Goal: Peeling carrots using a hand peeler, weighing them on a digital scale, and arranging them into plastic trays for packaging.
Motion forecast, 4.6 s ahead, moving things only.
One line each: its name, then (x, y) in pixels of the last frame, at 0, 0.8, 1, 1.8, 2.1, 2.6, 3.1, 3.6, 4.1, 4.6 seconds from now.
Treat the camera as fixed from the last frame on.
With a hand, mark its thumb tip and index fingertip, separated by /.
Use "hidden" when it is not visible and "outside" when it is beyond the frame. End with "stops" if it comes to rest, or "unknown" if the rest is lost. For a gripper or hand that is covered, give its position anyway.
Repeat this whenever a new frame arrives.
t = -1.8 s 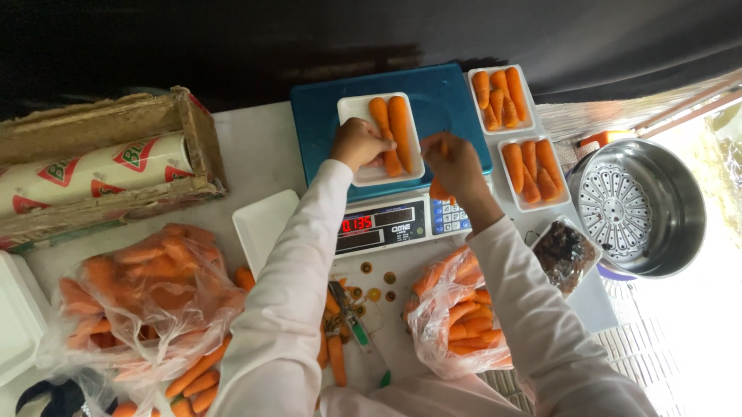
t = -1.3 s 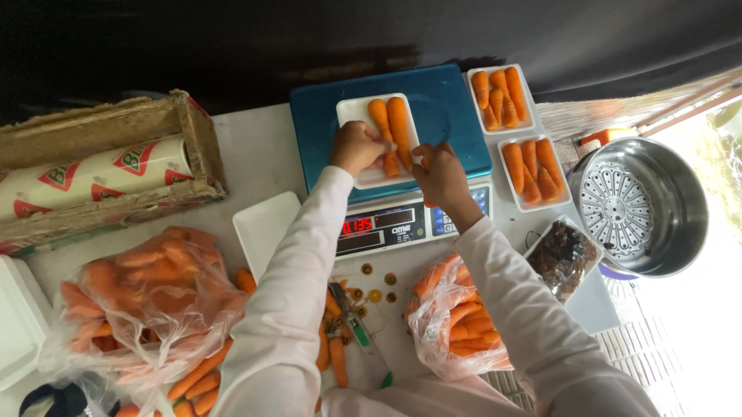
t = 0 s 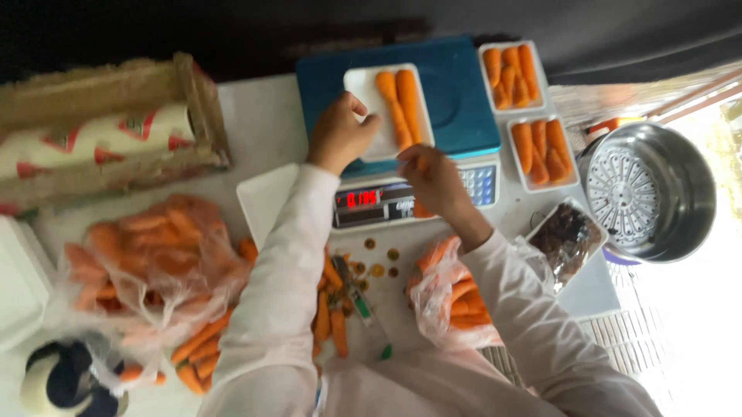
short carrot: (421, 195) (384, 255) (376, 268) (376, 268) (376, 268) (376, 268) (376, 268) (376, 268) (376, 268) (371, 258)
slender carrot: hidden hidden hidden hidden (179, 311) (342, 133) (363, 107) (367, 112) (360, 117) (360, 117)
left hand: (374, 118)/(363, 114) (242, 315)/(232, 300) (220, 314)/(225, 304) (229, 295)/(221, 303) (226, 314)/(206, 315) (351, 87)/(327, 67) (369, 78)/(358, 81) (372, 86)/(355, 75) (362, 72)/(343, 71) (270, 210)/(250, 225)
right hand: (405, 166)/(399, 156) (344, 257)/(343, 236) (306, 284)/(299, 268) (318, 277)/(313, 264) (325, 267)/(318, 255) (414, 166)/(398, 156) (393, 158)/(412, 113) (390, 160)/(410, 116) (397, 165)/(410, 136) (373, 264)/(366, 240)

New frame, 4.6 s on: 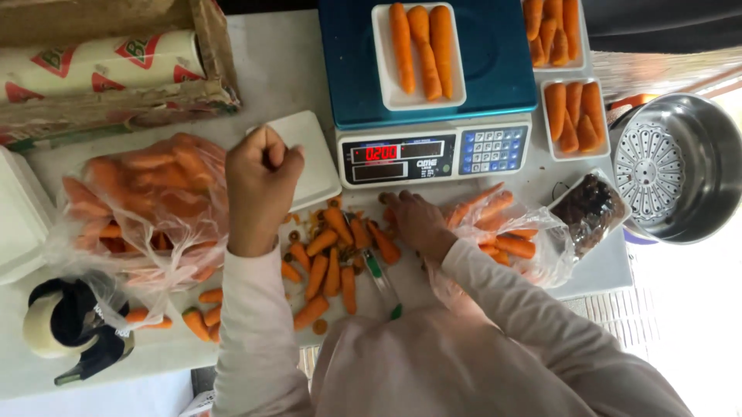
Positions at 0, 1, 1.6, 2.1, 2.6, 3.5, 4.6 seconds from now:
short carrot: (391, 217) (432, 90) (422, 78) (417, 82) (425, 79) stops
left hand: (297, 150)/(275, 165) (417, 23)/(399, 1) (411, 31)/(402, 10) (406, 31)/(401, 12) (213, 62)/(202, 75) (53, 405)/outside (407, 42)/(392, 36)
right hand: (391, 223)/(385, 198) (428, 105)/(443, 95) (423, 95)/(429, 81) (433, 95)/(437, 79) (585, 64)/(605, 60) (423, 191)/(413, 190) (445, 82)/(444, 72)

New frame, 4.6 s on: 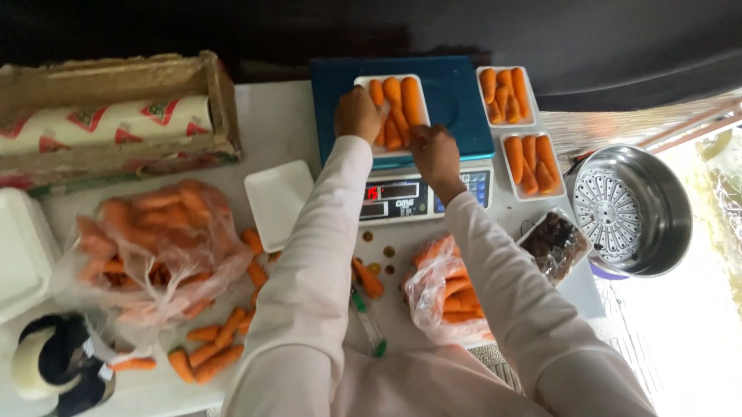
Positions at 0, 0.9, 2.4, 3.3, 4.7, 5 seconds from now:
white foam tray: (392, 114) (412, 114) (537, 103) (497, 92) (507, 96) (507, 96)
white foam tray: (282, 203) (282, 203) (282, 203) (282, 203) (287, 167) (386, 109)
left hand: (380, 107)/(368, 102) (383, 112)/(377, 106) (507, 107)/(501, 99) (480, 89)/(473, 85) (259, 191)/(251, 191) (332, 165)/(319, 160)
right hand: (413, 137)/(412, 130) (454, 134)/(446, 131) (570, 120)/(569, 117) (537, 105)/(537, 101) (351, 195)/(352, 185) (408, 132)/(411, 130)

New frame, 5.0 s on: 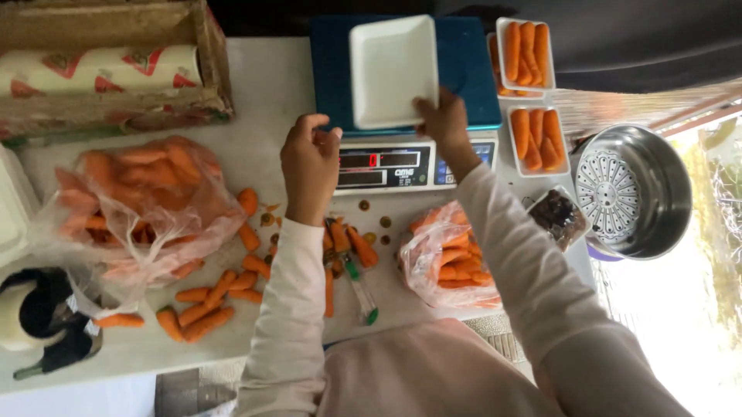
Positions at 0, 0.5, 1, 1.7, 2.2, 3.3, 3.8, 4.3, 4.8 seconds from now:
white foam tray: (394, 72) (409, 79) stops
green-handled knife: (355, 278) (355, 278) (355, 278) (355, 278) hidden (391, 272) (381, 266) (380, 255) (384, 254)
thick tapered carrot: hidden hidden hidden (506, 234) (322, 236) (346, 246) (342, 242) (342, 243) (347, 250)
small clear bag of carrots: (452, 257) (452, 257) (452, 257) (482, 267) (474, 249) stops
left hand: (334, 128)/(320, 122) (239, 298)/(238, 292) (348, 281)/(351, 271) (487, 245)/(494, 213) (290, 229)/(343, 246) (356, 261)/(349, 221) (347, 254)/(348, 219) (352, 251)/(344, 216) (360, 259)/(351, 229)
right hand: (416, 99)/(419, 97) (338, 225)/(346, 213) (445, 199)/(450, 209) (508, 246)/(516, 220) (353, 285)/(358, 260) (400, 266)/(376, 233) (384, 279)/(367, 231) (384, 268)/(369, 228) (378, 263)/(365, 234)

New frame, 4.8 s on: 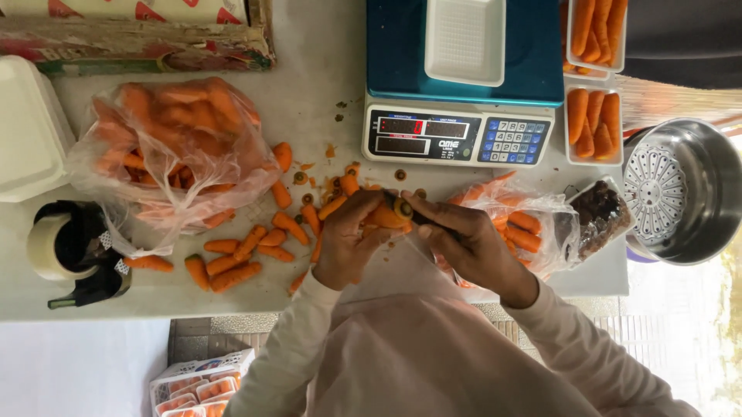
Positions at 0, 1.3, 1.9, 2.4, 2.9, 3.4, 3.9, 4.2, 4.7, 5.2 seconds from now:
green-handled knife: (427, 222) (395, 248) (413, 262) (413, 262) (413, 262) (413, 262) (413, 262) (413, 262) (413, 262) (386, 239)
thick tapered carrot: (387, 214) (488, 32) stops
long pointed carrot: hidden hidden hidden hidden hidden (494, 211) (466, 186) (334, 142) (261, 223) (311, 190)
handful of carrots: hidden hidden hidden hidden hidden hidden (582, 220) (458, 127) (301, 155) hidden
small clear bag of carrots: (510, 229) (510, 229) (509, 251) (506, 231) (504, 232) (530, 237) (504, 258) stops
left hand: (400, 226)/(395, 193) (508, 16)/(477, 6) (535, 205)/(532, 184) (517, 149)/(509, 150) (515, 145)/(508, 147) (511, 166)/(525, 150) (473, 202)/(476, 194) (323, 161)/(348, 137) (257, 246)/(256, 215) (312, 233)/(265, 181)
right hand: (421, 231)/(410, 200) (423, 277)/(405, 250) (506, 253)/(515, 223) (502, 203)/(496, 197) (493, 230)/(490, 194) (530, 229)/(529, 217) (583, 247)/(535, 182) (443, 149)/(433, 109) (315, 177)/(315, 140) (402, 260)/(396, 217)

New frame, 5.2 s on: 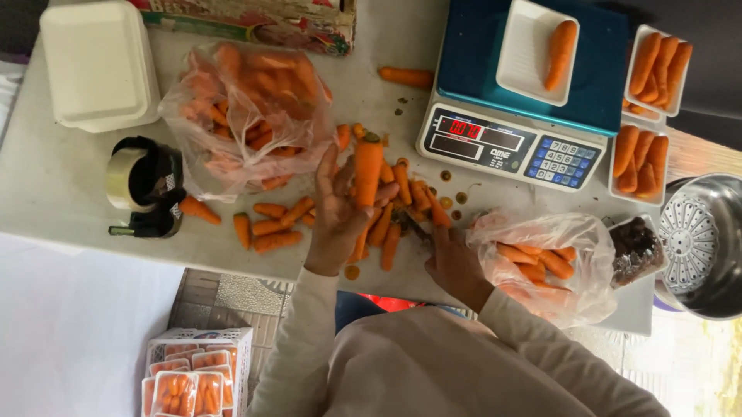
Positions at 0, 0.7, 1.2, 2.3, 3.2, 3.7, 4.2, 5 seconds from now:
green-handled knife: (422, 235) (479, 246) (503, 265) (467, 200) (480, 181) (454, 262) (466, 228) (433, 232)
long pointed carrot: (368, 171) (395, 58) (404, 23) (432, 178) (437, 187) (375, 146) (411, 107) (501, 56)
bent carrot: (407, 78) (407, 78) (369, 57) (388, 108) stops
left hand: (375, 205)/(341, 149) (404, 63)/(398, 35) (402, 26)/(397, 17) (461, 182)/(440, 174) (461, 177)/(443, 181) (339, 93)/(344, 113) (410, 71)/(409, 63) (537, 19)/(517, 13)
right hand: (435, 257)/(437, 215) (477, 215)/(468, 176) (507, 236)/(498, 204) (475, 210)/(468, 152) (478, 183)/(467, 151) (434, 217)/(430, 193) (474, 186)/(460, 162) (432, 225)/(441, 190)

